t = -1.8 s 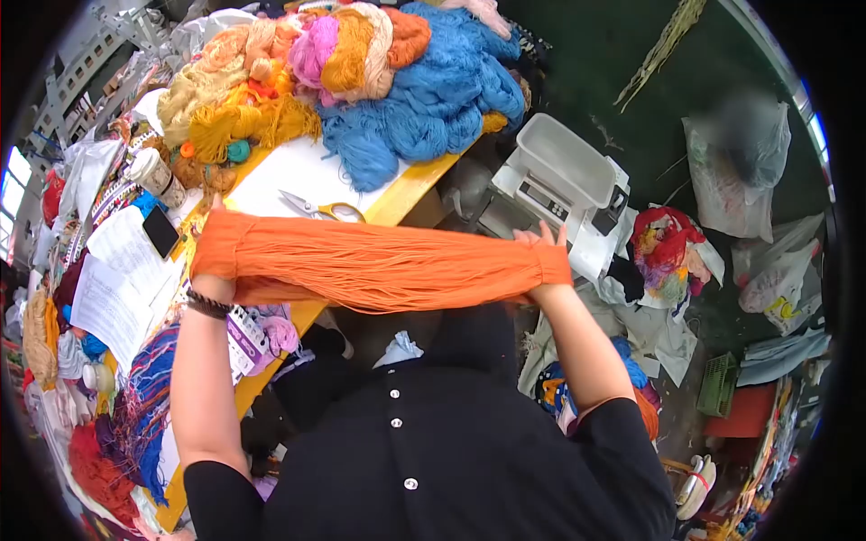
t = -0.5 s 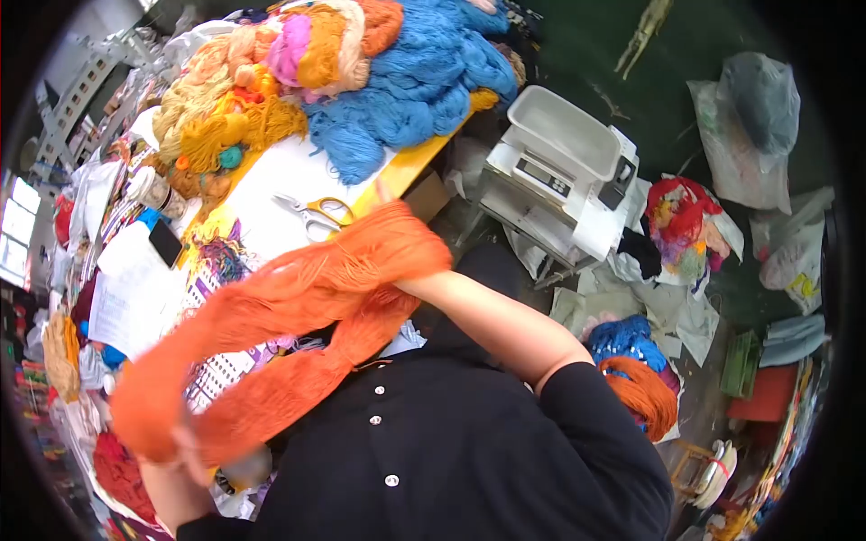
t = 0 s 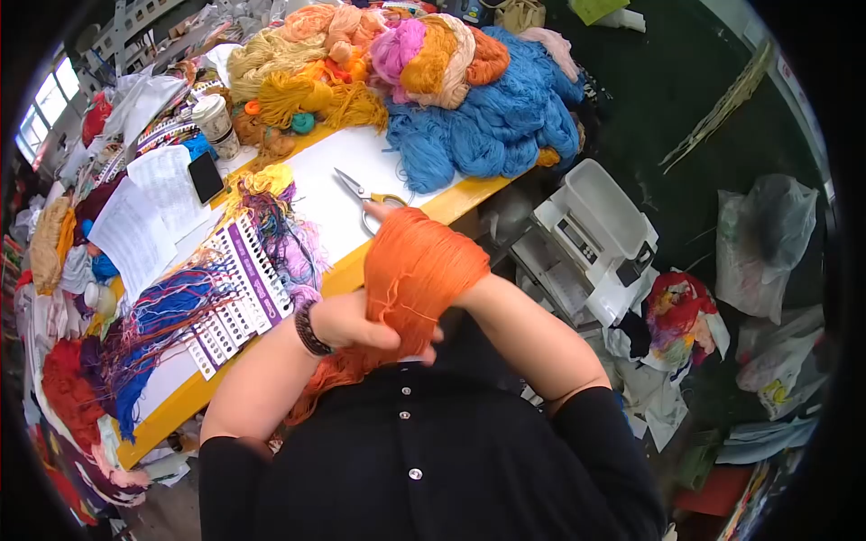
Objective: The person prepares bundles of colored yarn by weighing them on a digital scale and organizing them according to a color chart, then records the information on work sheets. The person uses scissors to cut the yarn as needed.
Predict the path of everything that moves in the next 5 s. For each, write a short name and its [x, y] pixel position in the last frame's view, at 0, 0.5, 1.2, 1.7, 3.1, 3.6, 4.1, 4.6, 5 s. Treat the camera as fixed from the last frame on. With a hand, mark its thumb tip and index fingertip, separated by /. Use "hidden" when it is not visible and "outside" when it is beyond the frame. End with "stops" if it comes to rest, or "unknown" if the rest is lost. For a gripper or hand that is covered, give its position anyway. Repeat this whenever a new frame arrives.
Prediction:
large orange yarn skein: [406, 291] [233, 296] [279, 321] [272, 390] [274, 392] [271, 391] [261, 396] [228, 407] [228, 407]
scissors with yellow and gray handles: [365, 202] [366, 201] [409, 226] [397, 325] [382, 345] [386, 348] [361, 354] [300, 379] [291, 367]
left hand: [397, 337]/[434, 323] [109, 344]/[148, 252] [101, 360]/[86, 264] [146, 440]/[143, 403] [156, 436]/[155, 411] [156, 434]/[155, 411] [154, 445]/[152, 412] [154, 473]/[138, 430] [145, 457]/[138, 420]
right hand: [377, 274]/[366, 228] [381, 224]/[392, 212] [422, 266]/[433, 252] [408, 343]/[412, 337] [391, 359]/[393, 352] [392, 359]/[408, 358] [367, 362]/[387, 362] [305, 394]/[322, 386] [302, 381]/[316, 381]

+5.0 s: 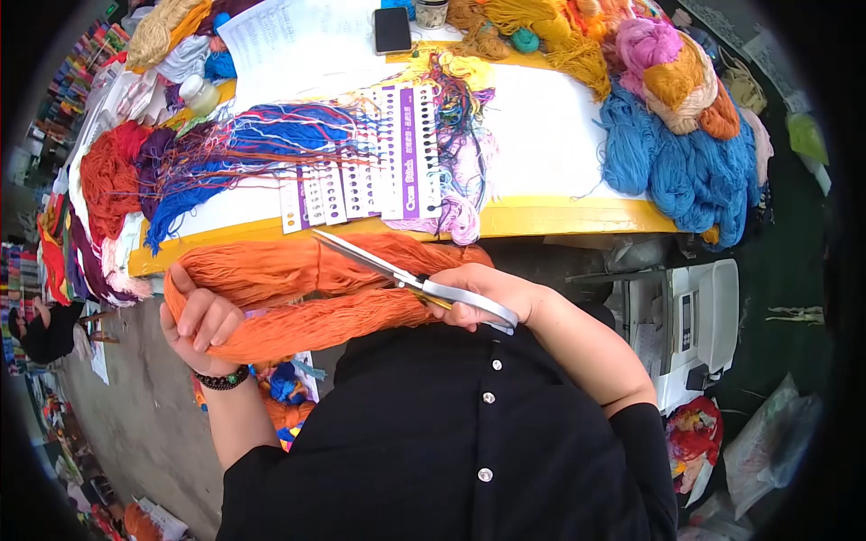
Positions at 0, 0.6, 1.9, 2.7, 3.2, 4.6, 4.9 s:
large orange yarn skein: [311, 291] [789, 333] [648, 312] [625, 310] [605, 302] [627, 283] [639, 311]
scissors with yellow and gray handles: [417, 284] [599, 320] [564, 290] [549, 287] [544, 285] [587, 288] [578, 236]
left hand: [160, 303]/[175, 255] [803, 356]/[772, 323] [645, 312]/[634, 317] [611, 320]/[605, 322] [595, 300]/[590, 310] [629, 286]/[629, 287] [635, 338]/[638, 334]
right hand: [440, 318]/[442, 318] [627, 395]/[623, 380] [645, 358]/[609, 359] [632, 356]/[604, 362] [625, 352]/[596, 362] [644, 341]/[624, 346] [620, 277]/[625, 289]

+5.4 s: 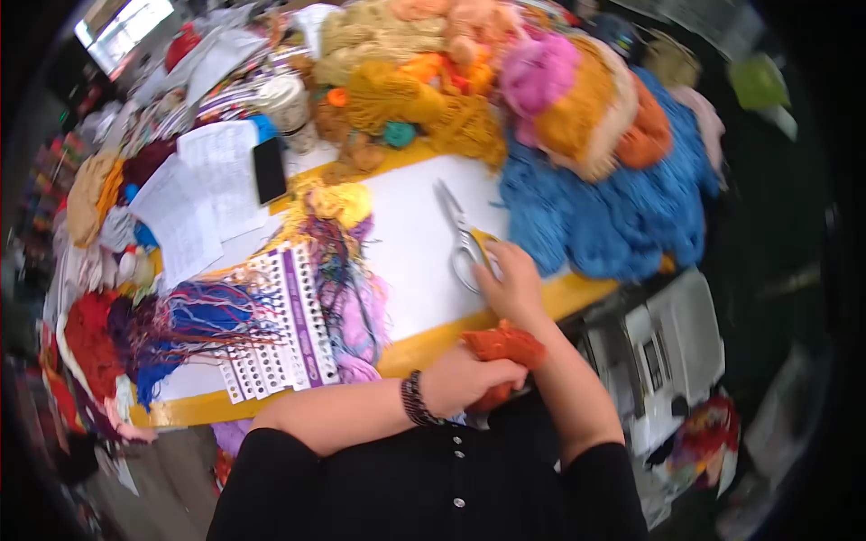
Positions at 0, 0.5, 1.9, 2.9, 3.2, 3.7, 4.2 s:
large orange yarn skein: [503, 354] [544, 272] [585, 526] [591, 515] [582, 508] [585, 511] [597, 507]
loose orange yarn scraps: hidden hidden [596, 403] [563, 436] [512, 382] [497, 384] hidden
left hand: [518, 370]/[526, 375] [524, 100]/[540, 115] [579, 385]/[577, 395] [561, 422]/[559, 424] [516, 408]/[513, 414] [497, 368]/[496, 370] [579, 483]/[585, 468]
right hand: [481, 266]/[492, 251] [541, 403]/[481, 401] outside outside outside outside [612, 518]/[621, 482]

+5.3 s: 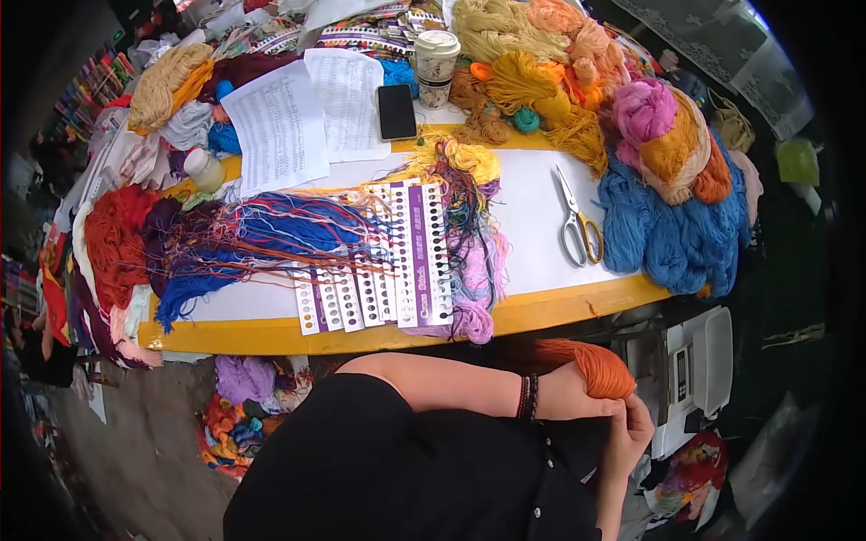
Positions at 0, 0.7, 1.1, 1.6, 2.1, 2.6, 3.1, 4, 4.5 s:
large orange yarn skein: [595, 368] [593, 364] [591, 366] [583, 362] [576, 353] [577, 357] [586, 360] [633, 400] [635, 397]
left hand: [616, 408]/[629, 389] [611, 407]/[623, 390] [607, 406]/[618, 388] [598, 398]/[611, 384] [593, 391]/[604, 379] [595, 394]/[604, 383] [602, 392]/[609, 389] [637, 407]/[643, 398] [639, 410]/[644, 407]
right hand: [619, 403]/[618, 391] [610, 402]/[610, 391] [606, 403]/[604, 394] [591, 395]/[595, 377] [586, 387]/[588, 372] [593, 393]/[588, 383] [599, 393]/[595, 387] [640, 416]/[635, 404] [643, 418]/[641, 401]

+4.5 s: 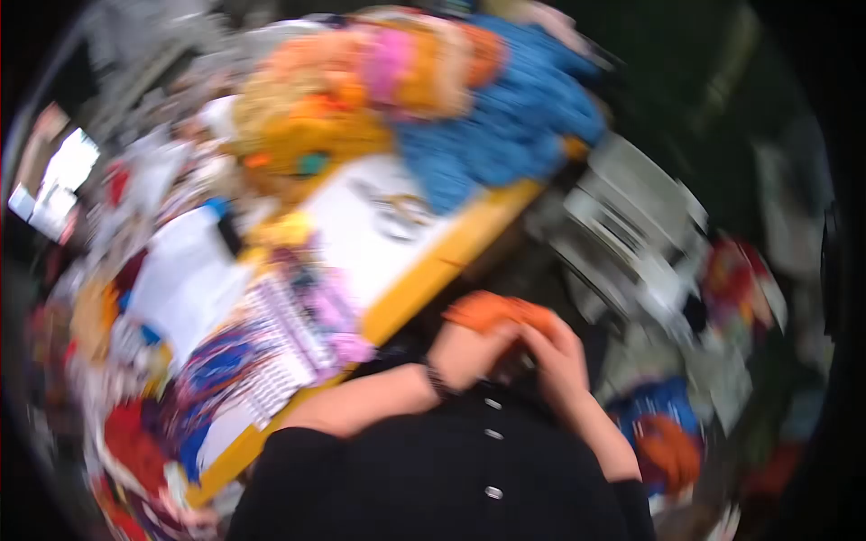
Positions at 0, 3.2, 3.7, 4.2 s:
large orange yarn skein: [498, 314] hidden [508, 299] [524, 318]
small orange yarn bundle: hidden hidden [660, 158] [636, 194]

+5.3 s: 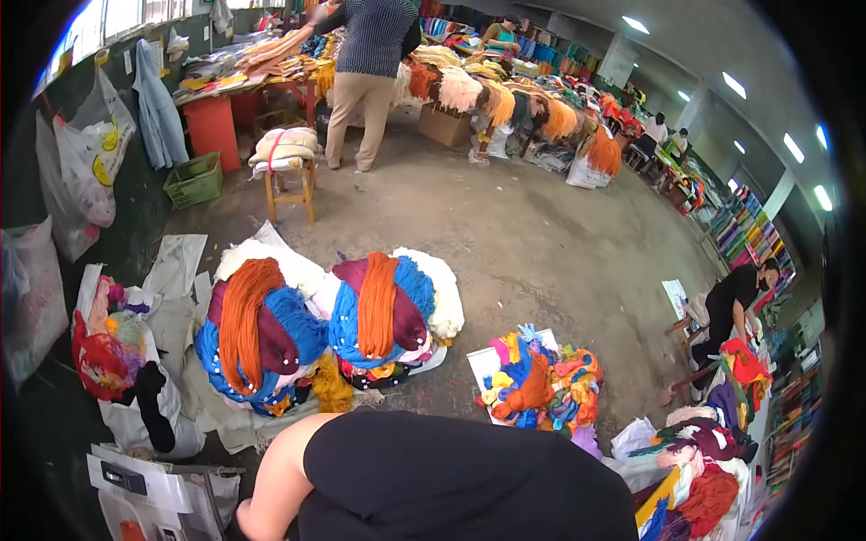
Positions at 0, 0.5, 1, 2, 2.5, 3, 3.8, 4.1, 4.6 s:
small orange yarn bundle: [131, 530] [131, 530] [131, 530] hidden outside outside [175, 348] [106, 345] [93, 476]

